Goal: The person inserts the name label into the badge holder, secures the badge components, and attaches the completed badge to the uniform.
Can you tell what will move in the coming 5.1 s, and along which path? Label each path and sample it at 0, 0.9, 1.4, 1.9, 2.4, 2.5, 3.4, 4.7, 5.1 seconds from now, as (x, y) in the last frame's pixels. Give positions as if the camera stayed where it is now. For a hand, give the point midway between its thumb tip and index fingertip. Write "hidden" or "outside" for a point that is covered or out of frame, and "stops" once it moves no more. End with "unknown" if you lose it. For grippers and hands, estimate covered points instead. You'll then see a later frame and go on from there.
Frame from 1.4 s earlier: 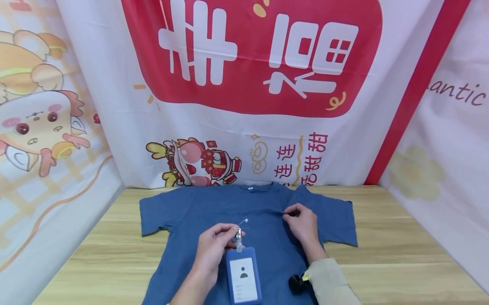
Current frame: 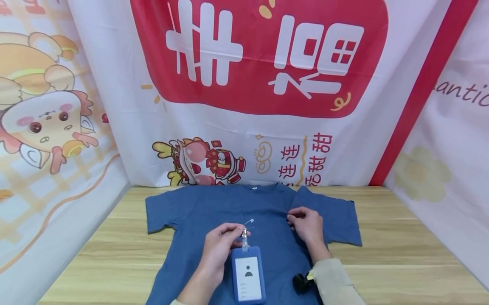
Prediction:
blue ID badge holder with clip and safety pin: (248, 273) (248, 274) (248, 273) (248, 273) (247, 273) (247, 273) (247, 274) (258, 260) (269, 249)
left hand: (240, 225) (241, 226) (241, 226) (242, 226) (241, 225) (241, 225) (241, 225) (246, 217) (257, 213)

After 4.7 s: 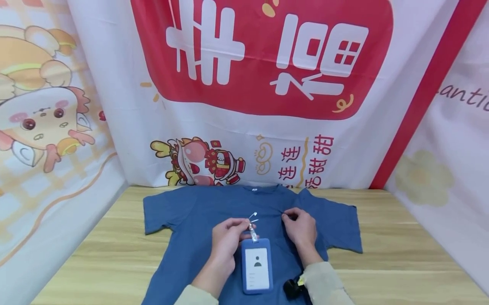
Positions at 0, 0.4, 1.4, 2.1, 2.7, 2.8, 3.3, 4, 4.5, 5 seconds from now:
blue ID badge holder with clip and safety pin: (257, 263) (268, 253) (277, 244) (279, 244) stops
left hand: (245, 219) (257, 216) (266, 211) (267, 212) (267, 211) (267, 212) (269, 210) stops

